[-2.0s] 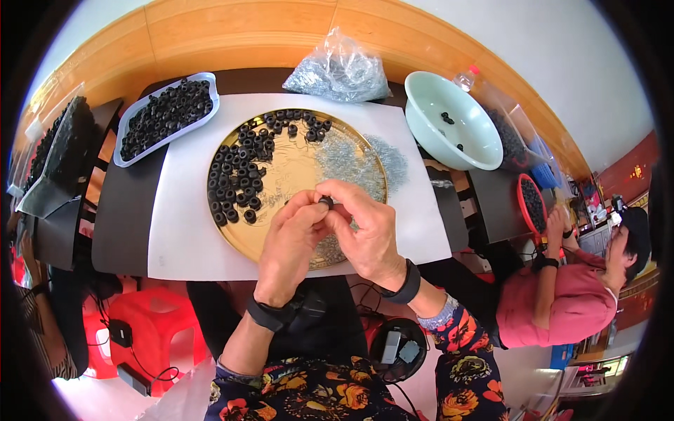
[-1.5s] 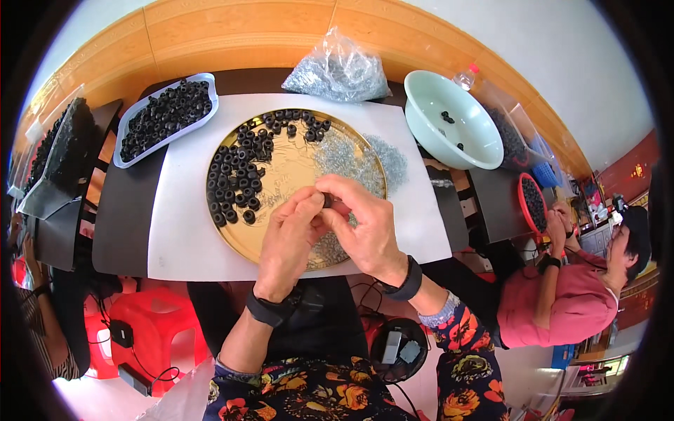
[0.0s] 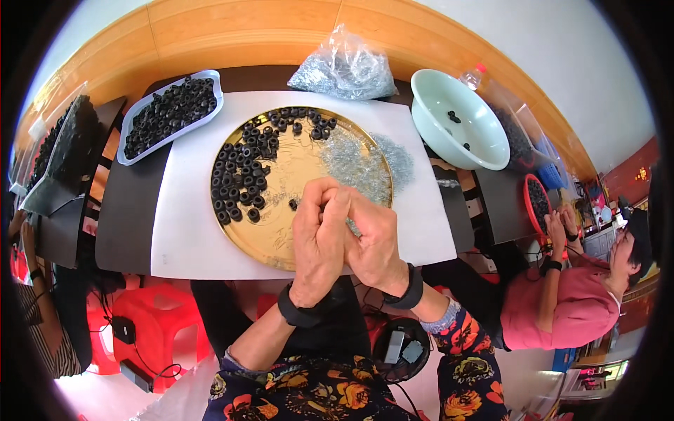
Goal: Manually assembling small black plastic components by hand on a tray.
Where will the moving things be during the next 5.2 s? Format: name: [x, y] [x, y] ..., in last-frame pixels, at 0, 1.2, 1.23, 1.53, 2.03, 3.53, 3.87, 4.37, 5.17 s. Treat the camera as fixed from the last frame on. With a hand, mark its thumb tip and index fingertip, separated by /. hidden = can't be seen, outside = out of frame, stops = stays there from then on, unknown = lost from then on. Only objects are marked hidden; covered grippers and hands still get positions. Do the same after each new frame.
black plastic ring: [316, 134] [316, 134] [316, 134] [316, 134] [303, 164] [259, 197] [260, 197] [267, 195] [260, 197]
left hand: [337, 193]/[342, 191] [265, 205]/[294, 206] [263, 204]/[292, 205] [263, 201]/[289, 202] [280, 200]/[292, 196] [260, 205]/[261, 190] [260, 206]/[261, 191] [269, 203]/[270, 190] [288, 211]/[295, 195]
right hand: [328, 219]/[325, 203] [444, 120]/[445, 110] [431, 117]/[429, 106] [326, 132]/[325, 127] [312, 175]/[299, 160] [314, 178]/[305, 172] [289, 174]/[280, 169] [304, 170]/[300, 164] [303, 197]/[295, 190]

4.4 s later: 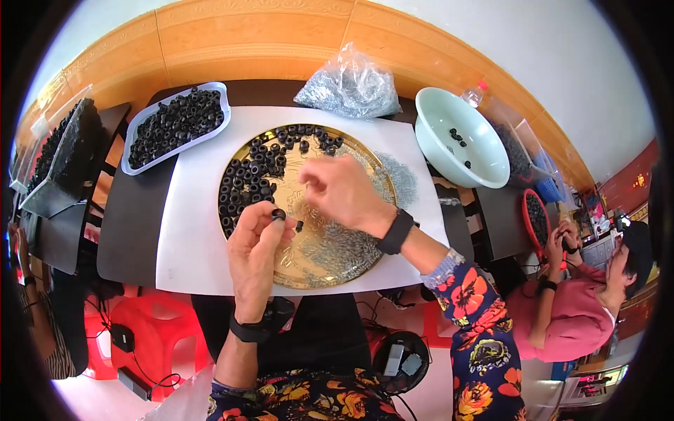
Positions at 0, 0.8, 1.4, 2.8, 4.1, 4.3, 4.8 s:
black plastic ring: [278, 215] [271, 216] [266, 217] [311, 224] [311, 222] [313, 222] [328, 224]
small black plastic clip: [299, 226] [298, 228] [298, 229] [313, 218] [312, 217] [314, 216] hidden
left hand: [277, 221]/[278, 208] [296, 229]/[302, 213] [262, 223]/[267, 207] [305, 229]/[309, 217] [306, 227]/[312, 216] [306, 226]/[316, 218] [321, 225]/[332, 217]
right hand: [311, 188]/[308, 182] [312, 216]/[305, 209] [303, 227]/[298, 225] [321, 213]/[317, 209] [321, 223]/[312, 209] [320, 238]/[310, 210] [331, 229]/[323, 209]

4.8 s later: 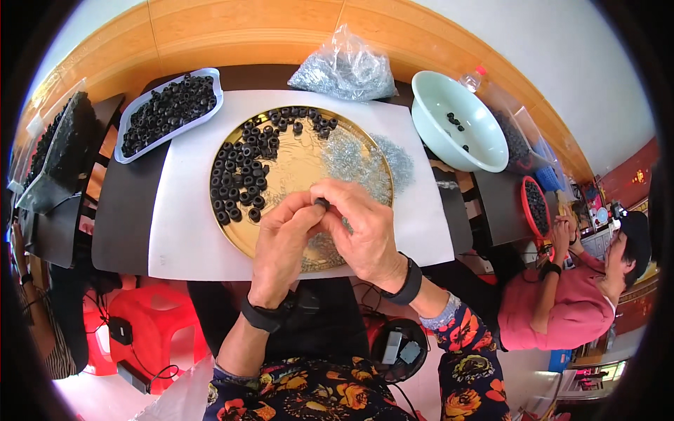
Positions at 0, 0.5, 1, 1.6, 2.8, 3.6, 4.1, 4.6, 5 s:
black plastic ring: [321, 203] [329, 200] [320, 206] hidden [330, 219] [337, 216] [337, 215] [341, 216] [351, 210]
left hand: [316, 207]/[327, 199] [323, 203]/[335, 196] [326, 203]/[314, 179] [325, 198]/[327, 196] [319, 211]/[336, 213] [318, 185]/[353, 202] [356, 210]/[349, 196] [327, 191]/[349, 193] [333, 203]/[348, 216]
right hand: [326, 212]/[318, 189] [334, 207]/[327, 187] [319, 216]/[316, 192] [314, 220]/[306, 207] [326, 229]/[326, 198] [334, 227]/[331, 203] [336, 226]/[334, 208] [335, 225]/[335, 206] [352, 213]/[352, 194]

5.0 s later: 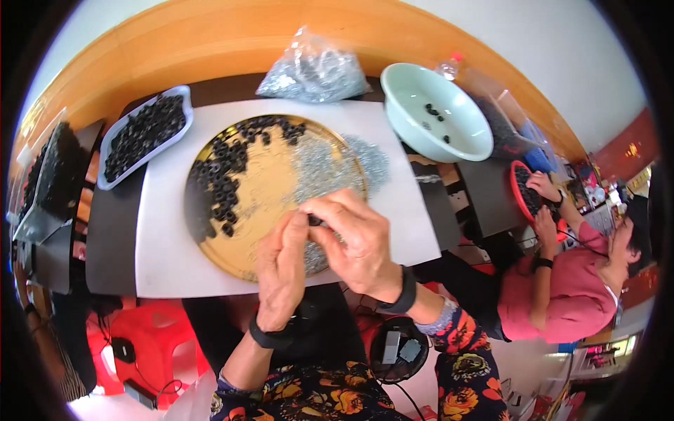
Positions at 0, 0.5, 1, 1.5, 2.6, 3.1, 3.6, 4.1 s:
black plastic ring: [314, 219] [428, 106] hidden hidden hidden hidden hidden hidden
black plastic ring: [292, 140] [292, 140] [289, 142] [266, 178] [283, 276] [270, 221] [266, 215] [265, 219]
left hand: [295, 213]/[315, 224] [267, 220]/[294, 231] [253, 222]/[280, 230] [255, 216]/[266, 205] [240, 218]/[254, 212] [264, 220]/[270, 211] [268, 225]/[266, 207] [269, 226]/[268, 209]
right hand: [316, 221]/[310, 202] [425, 110]/[430, 100] [300, 127]/[296, 122] [278, 183]/[272, 172] [295, 285]/[283, 271] [284, 227]/[273, 212] [286, 211]/[279, 201] [279, 217]/[278, 213]

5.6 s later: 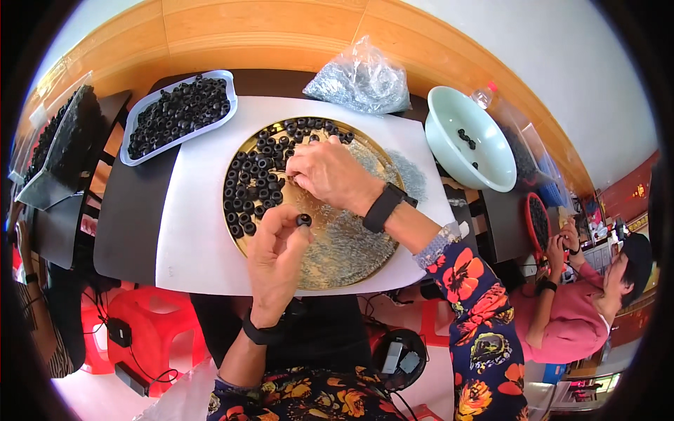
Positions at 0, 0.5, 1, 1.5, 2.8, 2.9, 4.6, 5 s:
small black plastic clip: [331, 157] [331, 157] [331, 157] hidden [317, 212] stops
right hand: [301, 178]/[294, 174] [323, 193]/[316, 184] [321, 199]/[318, 197] [332, 158]/[328, 156] [322, 212]/[314, 208] stops

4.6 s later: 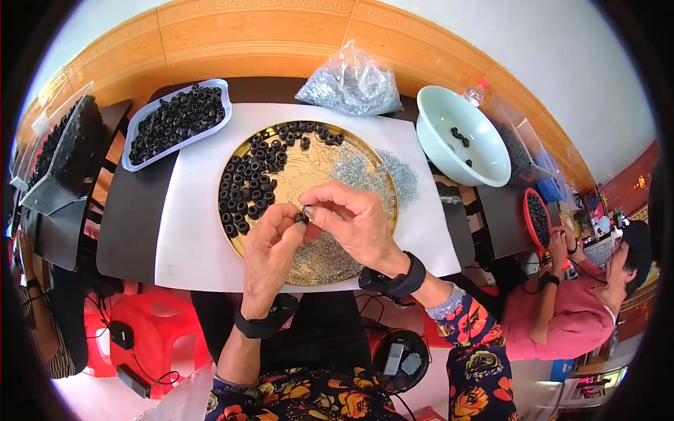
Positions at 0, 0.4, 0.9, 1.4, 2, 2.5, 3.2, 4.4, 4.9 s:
black plastic ring: [301, 217] [299, 216] [301, 217] [299, 217] [320, 213] [330, 211] hidden [331, 212] [332, 215]
left hand: [297, 225]/[302, 217] [298, 223]/[303, 216] [296, 226]/[303, 217] [296, 224]/[303, 214] [314, 218]/[326, 213] [324, 213]/[336, 210] [316, 213]/[330, 206] [327, 216]/[337, 215] [323, 217]/[334, 214]
right hand: [314, 212]/[305, 203] [313, 213]/[305, 203] [313, 216]/[304, 205] [313, 232]/[299, 207] [324, 224]/[319, 198] [335, 218]/[332, 198] [332, 220]/[321, 201] [341, 208]/[334, 199] [332, 228]/[329, 201]

